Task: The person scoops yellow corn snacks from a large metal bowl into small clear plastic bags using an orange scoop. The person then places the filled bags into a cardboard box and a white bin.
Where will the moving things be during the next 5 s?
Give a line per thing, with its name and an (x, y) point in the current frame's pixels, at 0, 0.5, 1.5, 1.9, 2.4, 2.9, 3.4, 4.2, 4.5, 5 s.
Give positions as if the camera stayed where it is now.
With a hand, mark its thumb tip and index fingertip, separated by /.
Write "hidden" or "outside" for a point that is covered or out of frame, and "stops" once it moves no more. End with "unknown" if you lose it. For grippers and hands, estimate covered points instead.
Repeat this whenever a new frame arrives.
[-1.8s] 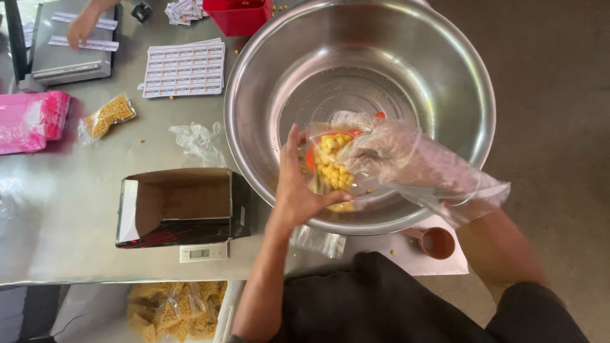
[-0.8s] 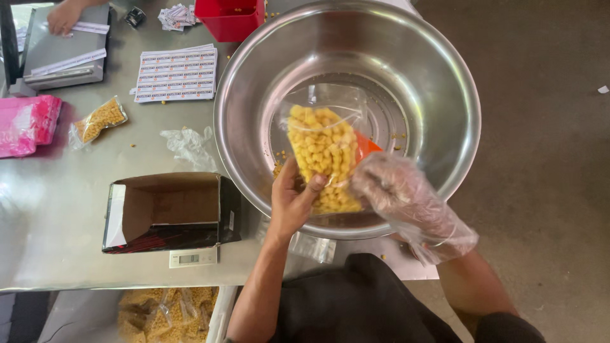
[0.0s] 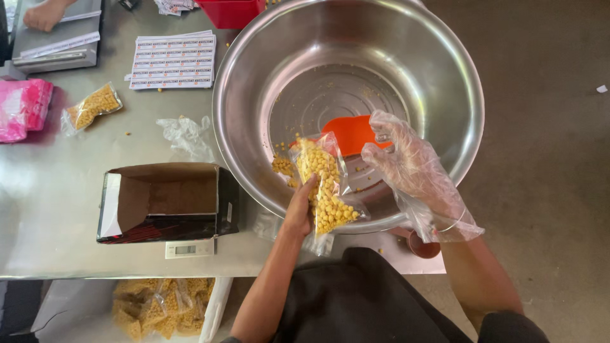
clear plastic bag of yellow corn snacks: (322, 183) (326, 175) (344, 131) (337, 126) (352, 168) (358, 176) (352, 151) (182, 191) (183, 187) (186, 178)
left hand: (315, 177)/(317, 167) (335, 201)/(324, 159) (288, 181)/(291, 183) (305, 172)/(317, 171) (291, 182)/(312, 172) (317, 202)/(321, 189) (224, 300)/(218, 293) (185, 310)/(180, 303) (185, 303)/(182, 297) (174, 295)/(177, 294)
right hand: (366, 152)/(372, 121) (358, 173)/(350, 159) (381, 97)/(379, 103) (352, 118)/(354, 123) (376, 176)/(377, 172) (373, 169)/(375, 163) (344, 153)/(347, 146) (154, 184)/(154, 181) (153, 180)/(162, 175) (205, 158)/(210, 151)

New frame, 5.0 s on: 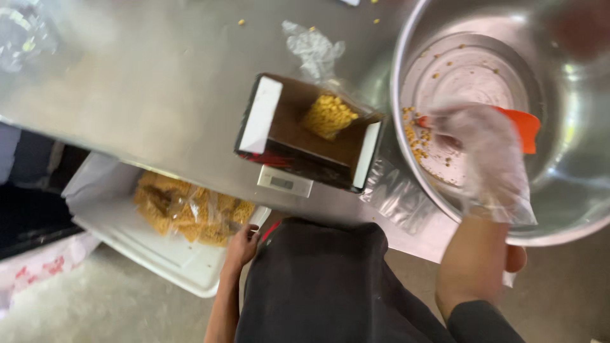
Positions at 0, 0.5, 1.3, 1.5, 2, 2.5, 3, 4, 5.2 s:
clear plastic bag of yellow corn snacks: (331, 114) (331, 114) (331, 114) (328, 114) (327, 137) (351, 194) (353, 193) (334, 236) (271, 261)
left hand: (264, 225)/(261, 223) (255, 232)/(254, 233) (248, 231)/(251, 237) (250, 227)/(252, 232) (297, 191)/(283, 167) (356, 185)/(352, 174) (362, 183)/(358, 175) (324, 263)/(312, 248) (277, 273)/(252, 277)
right hand: (440, 122)/(438, 113) (414, 131)/(417, 121) (359, 120)/(371, 84) (354, 118)/(363, 97) (350, 144)/(355, 136) (381, 190)/(389, 180) (382, 188)/(389, 179) (363, 232)/(362, 226) (274, 261)/(272, 254)

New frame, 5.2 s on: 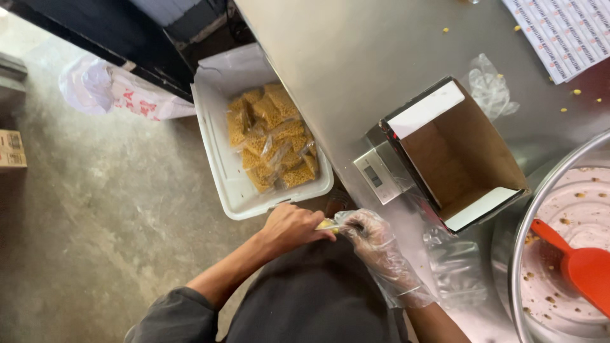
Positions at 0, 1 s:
left hand: (333, 239)/(308, 226) outside
right hand: (341, 227)/(344, 221) outside/(405, 339)

